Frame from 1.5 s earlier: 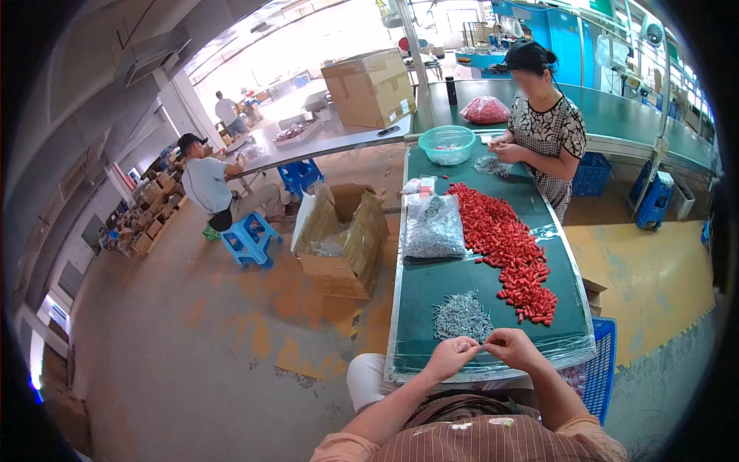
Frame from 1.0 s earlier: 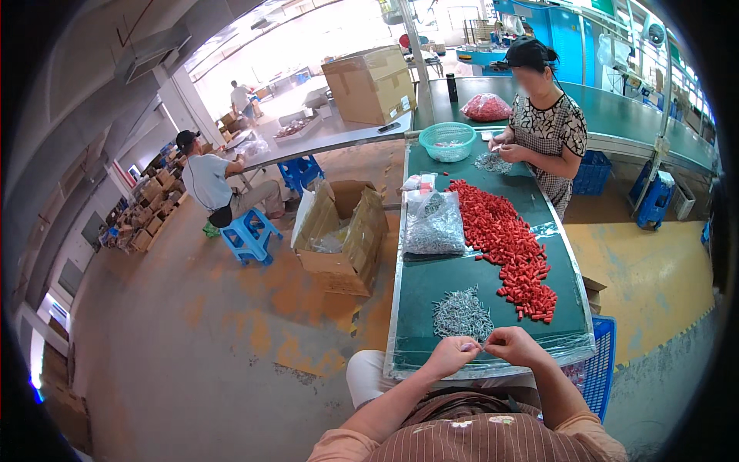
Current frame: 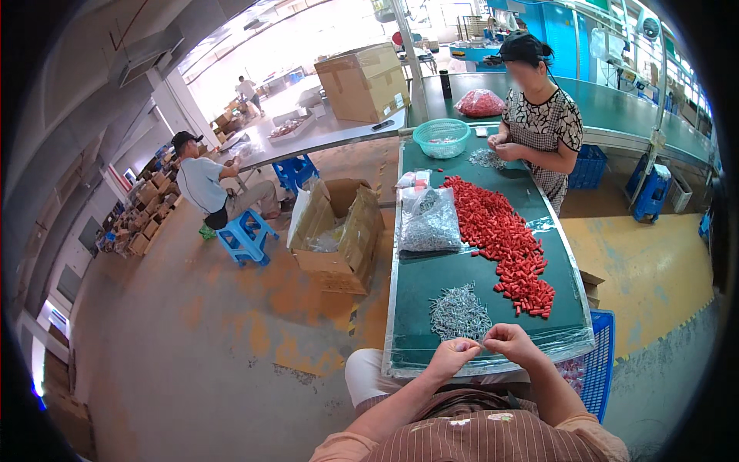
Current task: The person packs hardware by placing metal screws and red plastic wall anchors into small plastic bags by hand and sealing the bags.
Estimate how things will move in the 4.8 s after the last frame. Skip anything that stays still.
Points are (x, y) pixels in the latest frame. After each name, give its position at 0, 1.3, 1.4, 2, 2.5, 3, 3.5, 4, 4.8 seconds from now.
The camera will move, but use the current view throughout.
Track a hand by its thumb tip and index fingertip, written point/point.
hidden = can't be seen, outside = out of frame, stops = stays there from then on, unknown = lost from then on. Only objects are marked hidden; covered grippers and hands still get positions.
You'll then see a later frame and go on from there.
small clear zip bag: (482, 344) (474, 354) (466, 355) (461, 355) (461, 352) (467, 343) stops
folded bunch of small clear bags: hidden (460, 352) (452, 354) (439, 356) (438, 351) (450, 339) (459, 337) (452, 334) (447, 337)
left hand: (481, 349)/(481, 349) (471, 350)/(468, 352) (465, 351)/(464, 354) (450, 356)/(448, 358) (449, 352)/(447, 353) (460, 342)/(453, 345) (468, 340)/(461, 344) (460, 340)/(458, 344) (459, 342)/(456, 346)
right hand: (485, 345)/(486, 343) (477, 358)/(482, 357) (471, 360)/(474, 359) (472, 326)/(472, 325) (480, 324)/(479, 320) (474, 334)/(474, 331) (477, 343)/(477, 341) (515, 311)/(512, 308) (527, 315)/(526, 313)

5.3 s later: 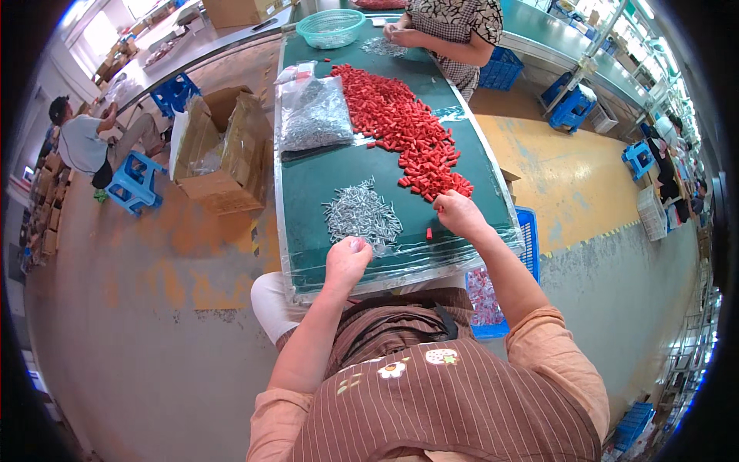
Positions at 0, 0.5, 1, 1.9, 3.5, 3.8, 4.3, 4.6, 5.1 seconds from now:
small clear zip bag: (381, 249) (381, 251) (379, 248) (387, 245) (396, 244) (399, 243) (423, 244) (483, 254) hidden
folded bunch of small clear bags: (354, 245) (355, 246) (356, 244) (368, 241) (369, 244) (372, 245) (390, 254) (387, 254) (383, 254)
few red plastic wall anchors: (430, 233) (411, 227) (413, 218) (387, 245) (394, 247) (405, 249) (422, 253) hidden hidden
left hand: (367, 250)/(365, 255) (368, 250)/(366, 255) (367, 246)/(363, 251) (380, 242)/(375, 248) (391, 243)/(389, 244) (398, 242)/(397, 244) (416, 255)/(420, 261) (404, 254)/(409, 252) (397, 251)/(401, 248)
right hand: (446, 211)/(440, 210) (427, 225)/(418, 224) (413, 222)/(412, 220) (393, 235)/(394, 230) (405, 241)/(406, 231) (402, 244)/(404, 235) (433, 236)/(436, 228) (492, 244)/(495, 239) (457, 252)/(456, 246)

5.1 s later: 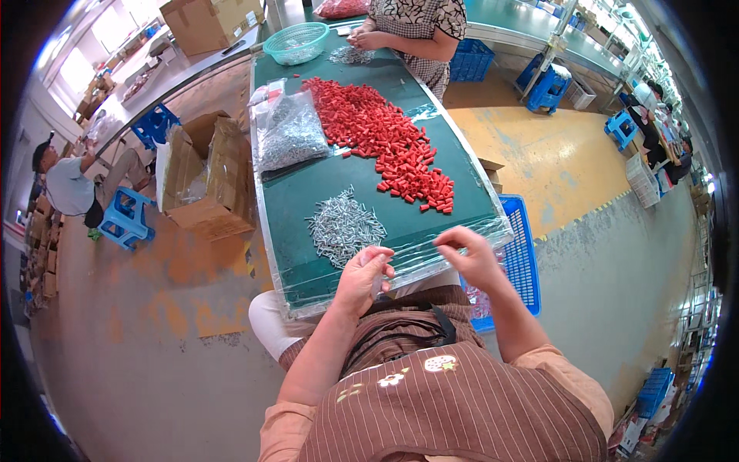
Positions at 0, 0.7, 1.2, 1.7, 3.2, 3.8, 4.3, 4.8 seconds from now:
small clear zip bag: hidden (383, 253) (376, 249) (376, 247) (380, 248) (375, 260) (373, 265) (362, 272)
folded bunch of small clear bags: (371, 260) (366, 260) (361, 259) (360, 259) (349, 260) (363, 271) (357, 284) (346, 282)
left hand: (383, 255)/(387, 253) (381, 255)/(383, 248) (376, 254)/(378, 252) (374, 253)/(377, 256) (375, 258)/(374, 261) (381, 269)/(377, 274) (371, 276)/(369, 283) (357, 272)/(357, 274)
right hand: (444, 249)/(442, 243) (390, 255)/(390, 251) (388, 254)/(388, 253) (386, 253)/(386, 254) (394, 241)/(396, 226) (385, 264)/(386, 262) (381, 269)/(386, 267) (370, 282)/(371, 278)

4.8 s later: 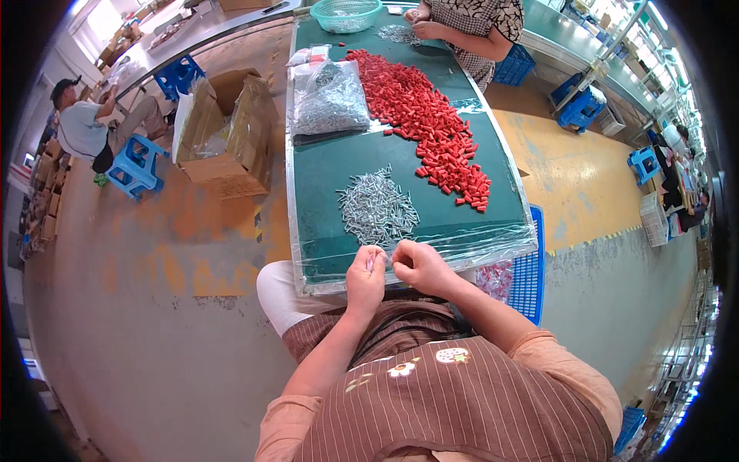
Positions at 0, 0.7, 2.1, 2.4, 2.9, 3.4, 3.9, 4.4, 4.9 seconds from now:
small clear zip bag: (389, 255) (368, 258) (397, 250) (400, 252) (399, 251) (394, 260) (400, 256) (414, 248) (413, 247)
folded bunch of small clear bags: (371, 263) (345, 267) (381, 249) (383, 249) (368, 250) (363, 256) (373, 253) (396, 244) (395, 243)
few red plastic wall anchors: hidden hidden hidden hidden hidden (463, 198) (462, 195) (430, 236) (418, 241)
left hand: (383, 255)/(383, 257) (362, 258)/(360, 263) (393, 250)/(387, 255) (394, 250)/(388, 257) (384, 251)/(383, 257) (382, 259)/(381, 265) (386, 256)/(385, 262) (405, 246)/(399, 251) (407, 244)/(400, 251)
right hand: (396, 267)/(397, 263) (385, 217)/(385, 214) (407, 248)/(406, 244) (412, 254)/(413, 253) (447, 214)/(442, 206) (470, 197)/(470, 197) (465, 195)/(466, 185) (427, 245)/(424, 233) (423, 250)/(421, 243)

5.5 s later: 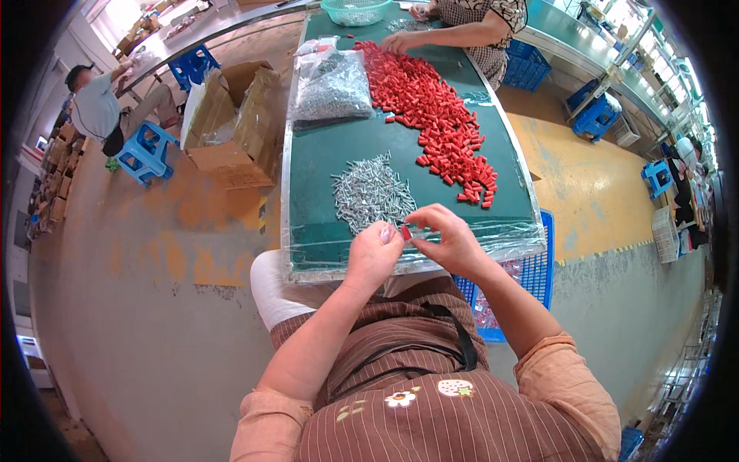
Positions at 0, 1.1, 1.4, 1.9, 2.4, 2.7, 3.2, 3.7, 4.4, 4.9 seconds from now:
small clear zip bag: (408, 237) (406, 246) (410, 247) (413, 260) (415, 263) (417, 263) (418, 264) (425, 266) (421, 269) (430, 273)
folded bunch of small clear bags: (387, 234) (383, 240) (384, 247) (379, 264) (378, 269) (383, 269) (388, 271) (388, 275) (393, 280) (401, 279)
few red plastic wall anchors: (405, 233) (406, 245) (409, 253) (413, 267) (413, 270) (416, 268) (419, 270) (422, 272) hidden hidden
left hand: (403, 234)/(395, 243) (399, 239)/(396, 247) (404, 250)/(405, 255) (404, 260)/(405, 261) (404, 264)/(405, 265) (408, 265)/(409, 265) (414, 268)/(415, 269) (411, 272)/(412, 272) (418, 276)/(419, 276) (421, 276)/(421, 274)
right hand: (415, 241)/(413, 225) (416, 251)/(413, 244) (416, 260)/(416, 253) (425, 259)/(423, 249) (427, 262)/(426, 249) (428, 262)/(429, 248) (425, 268)/(425, 264) (440, 267)/(438, 264) (429, 274)/(429, 269) (440, 271)/(442, 270)

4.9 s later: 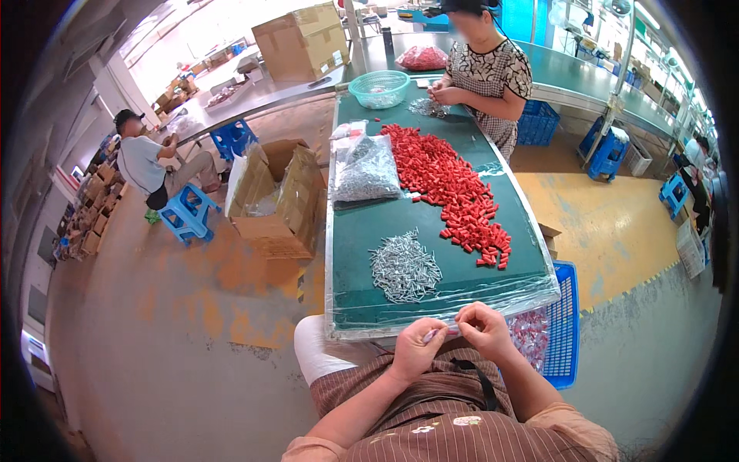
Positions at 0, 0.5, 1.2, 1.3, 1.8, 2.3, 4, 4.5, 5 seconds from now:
small clear zip bag: (453, 329) (555, 311) hidden hidden hidden hidden hidden hidden hidden
small clear zip bag: hidden hidden hidden hidden (448, 330) (446, 323) (444, 331) (443, 321) (427, 325)
folded bunch of small clear bags: (428, 336) (420, 321) (427, 327) (428, 328) (434, 332) (427, 329) (428, 334) (424, 337) (408, 333)
left hand: (445, 332)/(445, 330) (434, 321)/(433, 317) (442, 325)/(443, 307) (438, 325)/(441, 311) (445, 329)/(453, 324) (439, 326)/(443, 325) (445, 336)/(442, 339) (445, 333)/(441, 337) (421, 330)/(419, 332)
right hand: (462, 327)/(463, 326) (567, 310)/(567, 311) (443, 334)/(445, 328) (440, 331)/(443, 330) (456, 330)/(455, 333) (454, 326)/(452, 324) (451, 331)/(450, 329) (453, 328)/(452, 325) (441, 324)/(440, 321)

